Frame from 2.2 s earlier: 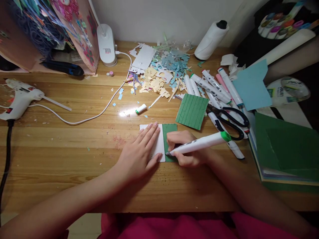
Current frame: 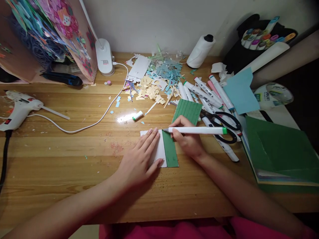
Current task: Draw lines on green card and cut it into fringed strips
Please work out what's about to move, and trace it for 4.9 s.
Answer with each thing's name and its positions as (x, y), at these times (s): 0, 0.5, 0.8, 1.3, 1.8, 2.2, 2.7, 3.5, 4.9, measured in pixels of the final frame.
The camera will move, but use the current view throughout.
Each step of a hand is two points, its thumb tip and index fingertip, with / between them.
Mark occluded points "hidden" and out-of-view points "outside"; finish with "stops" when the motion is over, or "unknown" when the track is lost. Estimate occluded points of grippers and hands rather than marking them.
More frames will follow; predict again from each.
white marker with green end: (196, 131) (197, 132) (197, 133) (192, 140) (188, 147) (189, 137) (200, 127) (200, 128) (188, 144)
right hand: (170, 128)/(173, 130) (171, 133)/(174, 134) (171, 139)/(175, 141) (174, 153)/(176, 152) (175, 164)/(177, 162) (175, 160)/(178, 159) (178, 139)/(179, 141) (173, 127)/(177, 129) (172, 162)/(179, 158)

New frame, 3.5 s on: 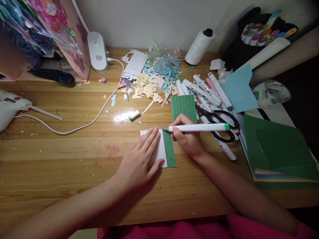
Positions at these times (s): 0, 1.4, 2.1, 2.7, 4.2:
white marker with green end: (198, 128) (185, 145) (212, 132) (205, 141) (209, 147)
right hand: (171, 127)/(175, 129) (170, 163)/(177, 159) (179, 137)/(178, 138) (176, 135)/(179, 134) (181, 146)/(183, 147)

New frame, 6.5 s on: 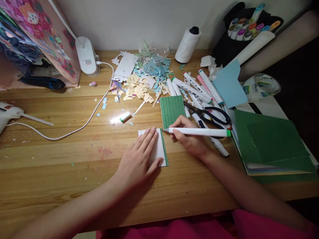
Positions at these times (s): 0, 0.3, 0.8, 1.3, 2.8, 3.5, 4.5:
white marker with green end: (198, 132) (195, 133) (196, 134) (197, 134) (197, 147) (201, 146) (193, 144)
right hand: (171, 130)/(173, 130) (170, 130)/(171, 130) (170, 131)/(171, 130) (170, 132)/(172, 132) (176, 163)/(177, 164) (176, 151)/(178, 153) (170, 133)/(166, 128)

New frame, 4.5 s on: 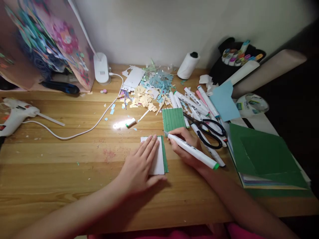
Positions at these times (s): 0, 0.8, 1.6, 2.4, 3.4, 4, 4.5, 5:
white marker with green end: (192, 151) (170, 168) (200, 167) (209, 147) (182, 167) hidden hidden hidden
white and green marker cap: (131, 123) (131, 123) (131, 123) (149, 138) (151, 156) hidden hidden hidden
white card: (153, 155) (144, 176) (167, 157) (223, 116) stops
green lined card: (164, 155) (164, 155) (164, 155) (164, 155) (164, 155) (152, 155) (126, 132) (102, 123)
black scissors: (203, 129) (203, 129) (203, 129) (203, 129) (203, 129) (203, 129) (200, 121) (150, 167)
left hand: (167, 179)/(160, 143) (142, 209)/(152, 200) (170, 211)/(186, 203) (145, 143)/(147, 141) (151, 160)/(153, 164) (151, 155)/(147, 137) (121, 127)/(124, 122) (94, 122)/(97, 118)
right hand: (172, 140)/(169, 135) (154, 168)/(150, 152) (174, 176)/(173, 155) (186, 142)/(179, 139) (159, 167)/(159, 166) (213, 118)/(219, 120) (198, 126)/(204, 115) (153, 155)/(149, 177)

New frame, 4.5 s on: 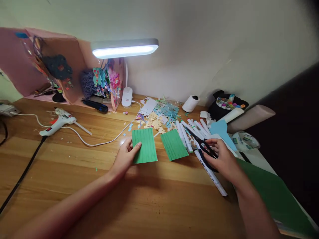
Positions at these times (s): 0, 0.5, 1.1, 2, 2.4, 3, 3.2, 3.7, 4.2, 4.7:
green lined card: (145, 146) (128, 136) (130, 136) (141, 145) (141, 146) (140, 146) (139, 146) (141, 149) (142, 150) (145, 154)
black scissors: (203, 147) (163, 177) (158, 176) (160, 184) stops
left hand: (143, 141)/(143, 138) (126, 134)/(126, 132) (129, 134)/(129, 132) (139, 145)/(139, 140) (138, 145)/(139, 141) (138, 145)/(139, 140) (137, 144)/(138, 140) (140, 146)/(141, 140) (141, 147)/(143, 143) (144, 150)/(145, 146)
right hand: (202, 151)/(206, 143) (167, 168)/(160, 189) (164, 176)/(149, 197) (168, 185)/(152, 204) (172, 187)/(152, 204) (171, 191)/(155, 207) (168, 193)/(156, 209) (170, 187)/(154, 206) (166, 184)/(154, 204) (167, 182)/(153, 203)

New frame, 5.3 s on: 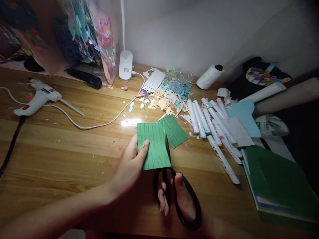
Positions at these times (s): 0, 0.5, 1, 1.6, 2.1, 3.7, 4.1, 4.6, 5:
green lined card: (154, 145) (157, 150) (159, 152) (162, 154) (164, 158) (133, 102) stops
green lined card: (174, 131) (174, 131) (174, 131) (174, 131) (174, 131) (150, 122) (162, 147) (142, 126) (144, 129)
black scissors: (170, 175) (171, 176) (172, 173) (174, 173) (179, 173) (189, 158) (192, 158) (170, 172) (170, 174)
left hand: (151, 140)/(153, 133) (153, 144)/(155, 136) (155, 145)/(157, 137) (158, 148)/(159, 141) (160, 151)/(162, 144) (148, 119)/(141, 115) (165, 147)/(165, 148) (152, 133)/(148, 137) (153, 138)/(151, 142)
right hand: (178, 173)/(160, 190) (179, 171)/(161, 190) (179, 169)/(160, 191) (182, 168)/(162, 200) (185, 166)/(166, 203) (198, 149)/(171, 163) (171, 155)/(173, 161) (169, 167)/(156, 185) (170, 170)/(162, 190)

